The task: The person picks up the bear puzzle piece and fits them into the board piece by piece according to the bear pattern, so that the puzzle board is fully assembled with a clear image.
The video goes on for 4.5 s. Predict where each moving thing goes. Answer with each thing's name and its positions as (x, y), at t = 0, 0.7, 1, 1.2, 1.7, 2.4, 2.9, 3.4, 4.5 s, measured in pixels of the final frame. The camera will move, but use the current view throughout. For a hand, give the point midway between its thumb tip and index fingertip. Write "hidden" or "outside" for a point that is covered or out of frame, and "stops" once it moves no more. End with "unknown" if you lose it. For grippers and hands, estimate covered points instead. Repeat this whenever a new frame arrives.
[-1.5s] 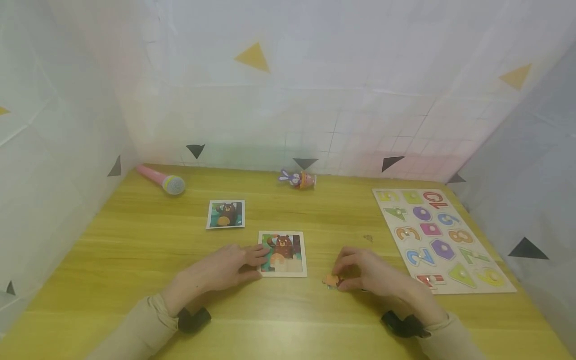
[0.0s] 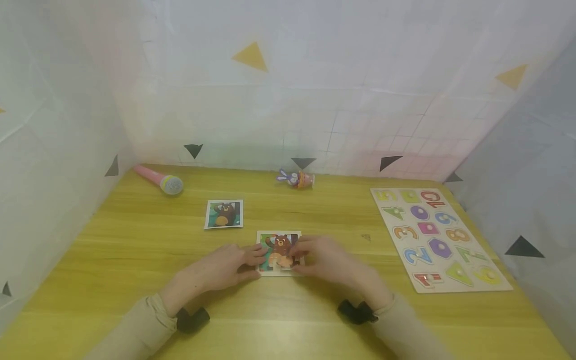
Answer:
left hand: (270, 268) (273, 267) (272, 270) (272, 272) (279, 269) (284, 269) stops
right hand: (296, 267) (287, 268) (288, 268) (289, 268) (289, 268) (296, 269) (339, 260) (366, 278) (368, 281)

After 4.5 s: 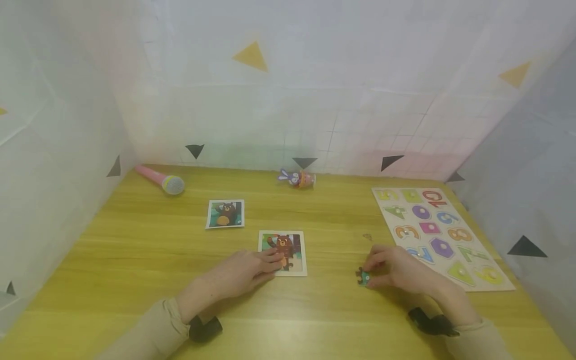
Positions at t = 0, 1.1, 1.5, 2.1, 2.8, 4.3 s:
teal and brown puzzle piece: (364, 278) (314, 261) (301, 258) (296, 261) stops
right hand: (369, 281) (323, 265) (309, 262) (304, 263) stops

